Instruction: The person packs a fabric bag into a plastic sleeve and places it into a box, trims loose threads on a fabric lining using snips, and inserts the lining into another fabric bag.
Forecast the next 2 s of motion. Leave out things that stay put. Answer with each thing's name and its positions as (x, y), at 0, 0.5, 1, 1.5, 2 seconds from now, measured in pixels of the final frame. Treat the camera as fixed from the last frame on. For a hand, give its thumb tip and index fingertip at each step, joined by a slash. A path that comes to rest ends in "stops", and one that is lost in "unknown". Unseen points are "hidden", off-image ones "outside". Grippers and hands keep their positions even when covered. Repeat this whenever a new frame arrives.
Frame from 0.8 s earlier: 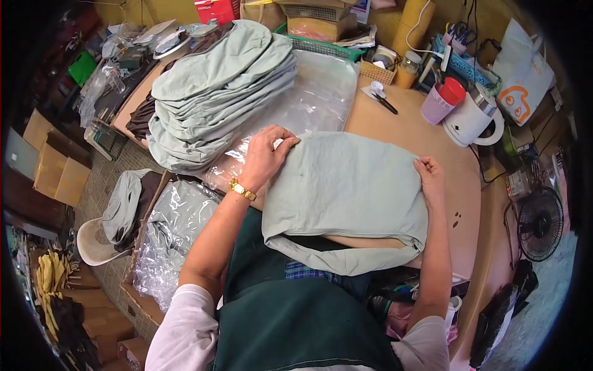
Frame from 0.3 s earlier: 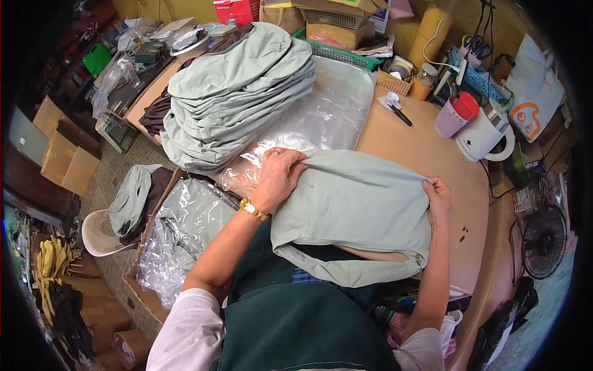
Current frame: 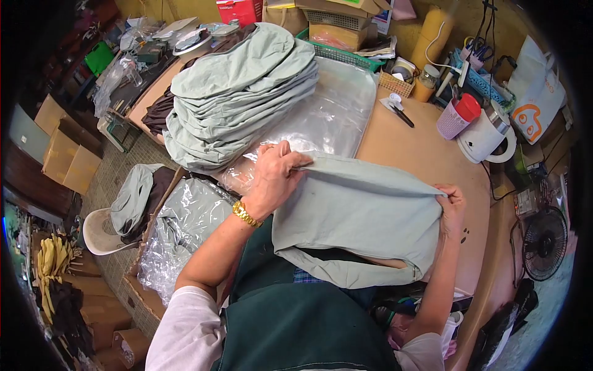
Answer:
pale green fabric shoulder bag: (357, 214) (381, 203) (399, 175) stops
left hand: (299, 170)/(304, 161) (317, 137)/(313, 140) (340, 194)/(346, 178) (331, 167)/(326, 167) (355, 239)/(351, 238)
right hand: (438, 193)/(441, 192) (493, 182)/(488, 185) (421, 218)/(423, 203) (418, 224)/(418, 228) (410, 226)/(414, 234)

